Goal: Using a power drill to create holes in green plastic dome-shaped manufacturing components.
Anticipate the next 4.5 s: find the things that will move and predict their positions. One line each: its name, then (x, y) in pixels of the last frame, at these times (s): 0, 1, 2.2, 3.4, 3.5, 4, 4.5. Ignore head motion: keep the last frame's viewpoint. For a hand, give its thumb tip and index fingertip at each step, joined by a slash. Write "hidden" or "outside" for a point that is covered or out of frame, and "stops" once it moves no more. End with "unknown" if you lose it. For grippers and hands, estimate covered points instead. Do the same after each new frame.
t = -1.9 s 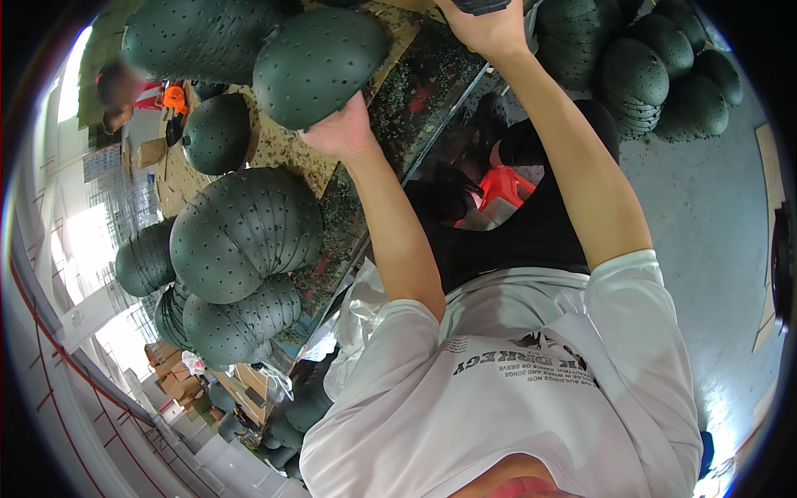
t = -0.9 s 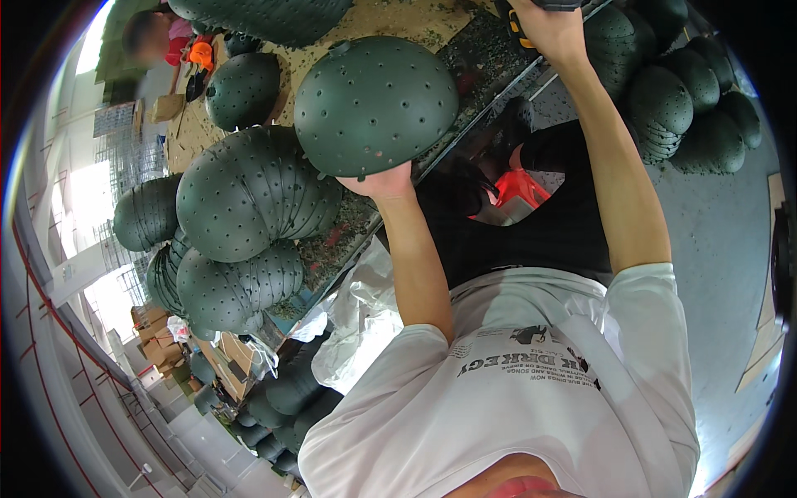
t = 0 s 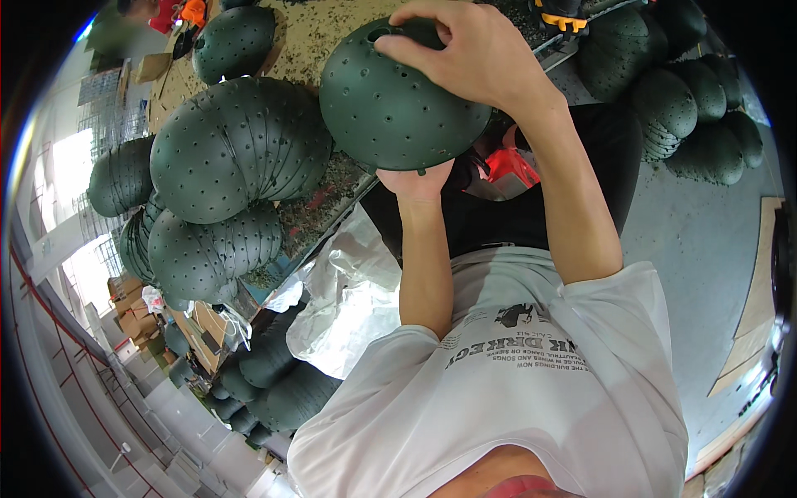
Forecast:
green perforated plastic dome: (401, 100) (414, 145) (406, 134) (405, 132) (402, 125) (397, 119) (394, 118)
right hand: (392, 37)/(413, 18) (413, 79)/(446, 77) (388, 77)/(436, 66) (364, 54)/(408, 58) (366, 51)/(410, 56) (368, 42)/(416, 49) (367, 38)/(418, 51)

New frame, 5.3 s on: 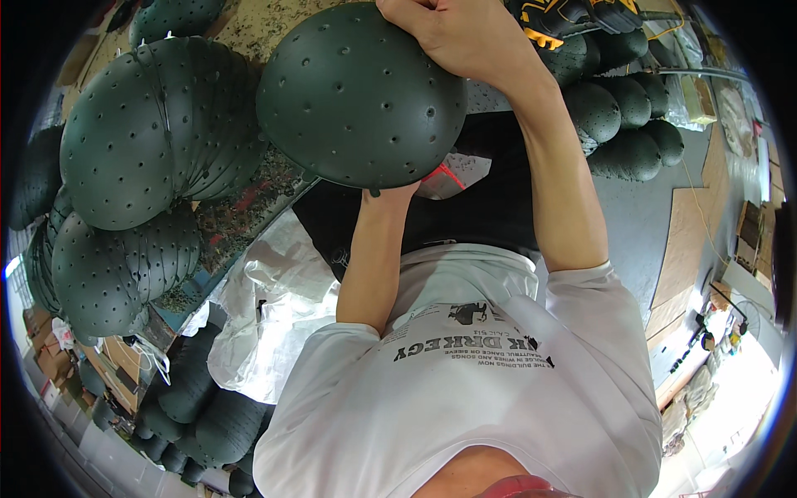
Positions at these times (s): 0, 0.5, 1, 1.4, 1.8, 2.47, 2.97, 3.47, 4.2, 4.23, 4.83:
green perforated plastic dome: (361, 96) (362, 96) (349, 94) (548, 93) (457, 79) (410, 63) (397, 57) (390, 62) stops
yellow and black cordless drill: (570, 16) (570, 16) (570, 16) (570, 16) (570, 16) outside (559, 177) (496, 154) (490, 151) (489, 152) (478, 143)
left hand: (438, 81)/(424, 42) (463, 97)/(459, 56) (478, 129)/(484, 83) (305, 114)/(306, 72) (406, 126)/(397, 93) (354, 124)/(348, 108) (347, 102)/(342, 87) (337, 111)/(343, 108) (339, 112)/(345, 108) (339, 111)/(345, 107) (342, 109)/(340, 96)
right hand: outside/(424, 30) outside/(427, 29) outside/(424, 28) (483, 31)/(473, 46) (557, 50)/(556, 48) outside (512, 189)/(518, 162) (455, 192)/(456, 171) (456, 184)/(450, 165) (455, 182)/(447, 164) (444, 174)/(441, 156)

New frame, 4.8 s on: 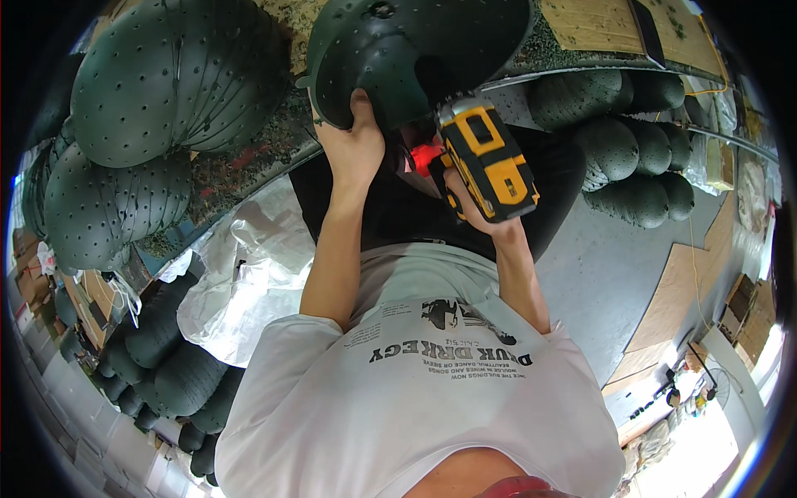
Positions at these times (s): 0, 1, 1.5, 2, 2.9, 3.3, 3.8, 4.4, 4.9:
green perforated plastic dome: (417, 52) (465, 53) (418, 42) (385, 46) (341, 75) (371, 83) (384, 95) (401, 108) (418, 49)
yellow and black cordless drill: (482, 149) (495, 145) (523, 191) (655, 120) (616, 62) stops
left hand: (357, 88)/(358, 74) (379, 110)/(356, 53) (350, 90)/(317, 47) (340, 94)/(325, 70) (316, 98)/(350, 72) (377, 86)/(463, 100) (394, 99)/(475, 122) (426, 131)/(485, 181) (357, 121)/(373, 118)
right hand: (445, 173)/(445, 154) (445, 164)/(443, 143) (472, 197)/(476, 181) (589, 81)/(590, 75) (583, 95)/(592, 70) (488, 103)/(503, 40) (464, 110)/(493, 46) (511, 75)/(483, 62) (517, 63)/(507, 49)

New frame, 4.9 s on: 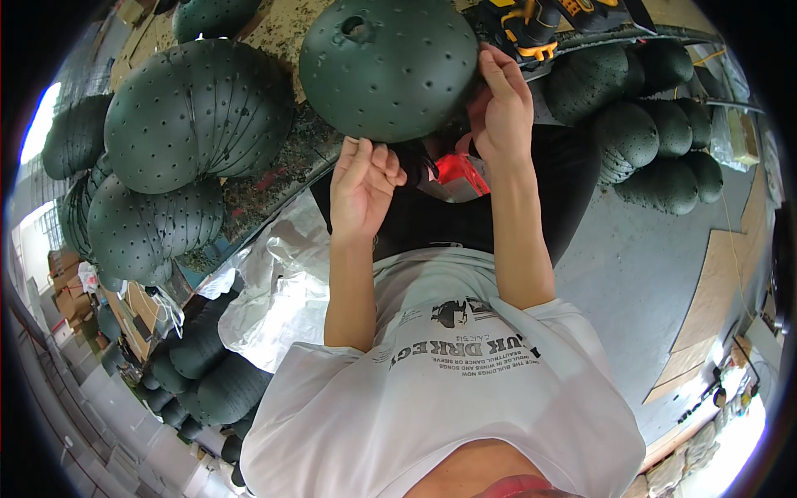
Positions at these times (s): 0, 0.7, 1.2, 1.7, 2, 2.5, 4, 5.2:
green perforated plastic dome: (389, 66) (390, 58) (390, 58) (408, 61) (409, 63) (409, 64) (425, 70) (406, 43)
yellow and black cordless drill: (554, 19) outside (608, 57) (557, 197) (522, 212) (506, 213) (520, 232) (586, 154)
left hand: (352, 140)/(365, 135) (372, 122)/(367, 110) (336, 39)/(324, 30) outside outside outside outside (449, 95)/(362, 40)
right hand: (490, 58)/(480, 46) (530, 8)/outside (566, 31)/(556, 12) (519, 201)/(531, 180) (504, 214)/(510, 191) (490, 215)/(498, 195) (505, 222)/(512, 211) (566, 194)/(572, 163)

